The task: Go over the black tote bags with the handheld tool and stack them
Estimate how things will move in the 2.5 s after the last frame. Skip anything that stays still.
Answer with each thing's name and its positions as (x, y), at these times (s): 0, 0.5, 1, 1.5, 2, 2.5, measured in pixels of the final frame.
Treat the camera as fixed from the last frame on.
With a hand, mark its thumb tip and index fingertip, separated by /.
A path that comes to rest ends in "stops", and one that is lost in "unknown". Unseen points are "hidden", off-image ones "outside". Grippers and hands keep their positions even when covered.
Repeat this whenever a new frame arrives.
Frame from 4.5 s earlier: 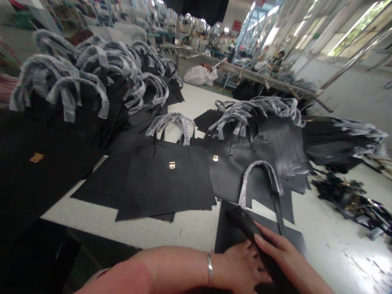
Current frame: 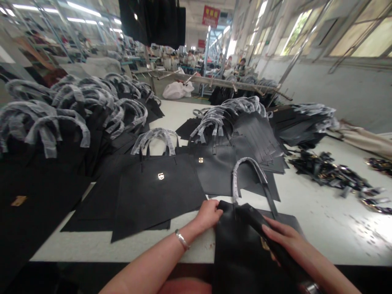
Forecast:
black handheld tool: (269, 237) (310, 246) (336, 272) (290, 246) (281, 227) (255, 236)
black tote bag with gold clasp: (257, 249) (231, 234) (238, 250) (253, 245) (251, 237) (248, 240)
left hand: (220, 212)/(221, 214) (227, 178)/(228, 177) (255, 206)/(253, 208) (246, 259)/(245, 232) (245, 257)/(245, 231) (241, 263)/(240, 257)
right hand: (258, 220)/(252, 213) (308, 240)/(298, 229) (345, 279)/(331, 263) (274, 222)/(270, 221) (270, 207)/(268, 207) (249, 228)/(245, 221)

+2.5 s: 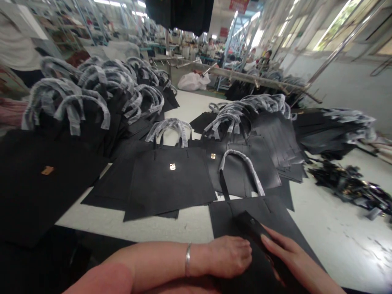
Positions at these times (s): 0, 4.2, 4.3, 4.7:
black handheld tool: (266, 243) hidden outside outside
black tote bag with gold clasp: (257, 245) (158, 182) stops
black tote bag with gold clasp: (217, 169) (219, 216) (220, 218) (219, 223)
left hand: (247, 267)/(246, 260) (288, 255)/(284, 254) (289, 248)/(285, 248) (276, 249)/(281, 234)

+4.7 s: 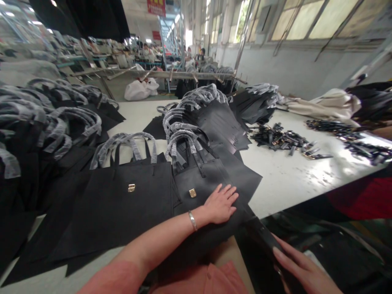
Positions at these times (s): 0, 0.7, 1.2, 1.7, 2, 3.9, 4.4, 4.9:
black handheld tool: (268, 245) (275, 225) (278, 229) (279, 232) (277, 215) hidden (283, 195) (266, 185)
left hand: (237, 209)/(239, 196) (237, 208)/(239, 195) (236, 208)/(241, 198) (237, 208)/(241, 197) (237, 208)/(241, 197) (261, 172)/(262, 173) (250, 200)/(247, 185) (257, 199)/(253, 185)
right hand: (274, 243)/(269, 233) (268, 211)/(267, 206) (274, 217)/(271, 213) (272, 224)/(272, 219) (268, 201)/(266, 201) unknown

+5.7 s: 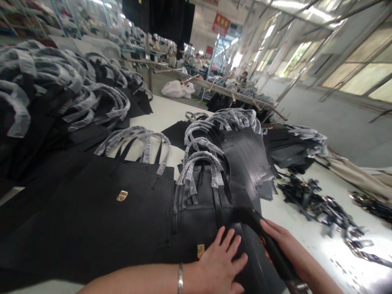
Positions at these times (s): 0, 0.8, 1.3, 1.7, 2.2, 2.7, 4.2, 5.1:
black handheld tool: (266, 241) (256, 232) (266, 252) (253, 257) (259, 259) (267, 255) (270, 293) (267, 291)
black tote bag with gold clasp: (211, 257) (209, 256) (216, 265) (217, 276) (217, 280) (218, 283) outside outside
left hand: (247, 291)/(249, 256) (245, 286)/(247, 253) outside/(258, 263) outside/(264, 274) outside/(265, 275) outside/(267, 275) outside outside
right hand: (257, 218)/(252, 218) (247, 214)/(243, 210) (264, 245)/(260, 234) (249, 242)/(244, 229) (252, 241)/(249, 229) (260, 236)/(258, 226) (259, 264)/(260, 249) (255, 266)/(258, 248)

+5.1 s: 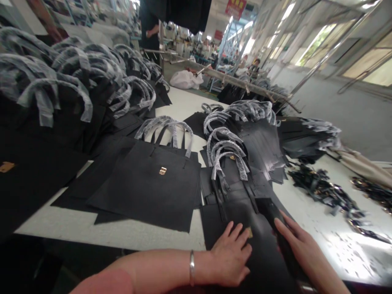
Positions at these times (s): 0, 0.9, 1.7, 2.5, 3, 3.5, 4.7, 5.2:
black handheld tool: (282, 234) (244, 235) (229, 228) (230, 247) (230, 244) (231, 235) hidden hidden
left hand: (253, 273)/(251, 246) (248, 285)/(254, 260) (254, 283)/(256, 268) (211, 217)/(208, 216) (208, 210)/(209, 204) (210, 218)/(210, 204) unknown
right hand: (274, 217)/(273, 211) (240, 222)/(235, 215) (226, 216)/(224, 206) (231, 241)/(228, 229) (231, 238)/(228, 227) (237, 235)/(232, 223) unknown

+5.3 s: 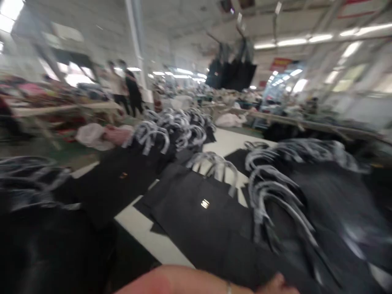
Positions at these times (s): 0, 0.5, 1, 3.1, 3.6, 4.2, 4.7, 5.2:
black tote bag with gold clasp: hidden outside outside (208, 214) stops

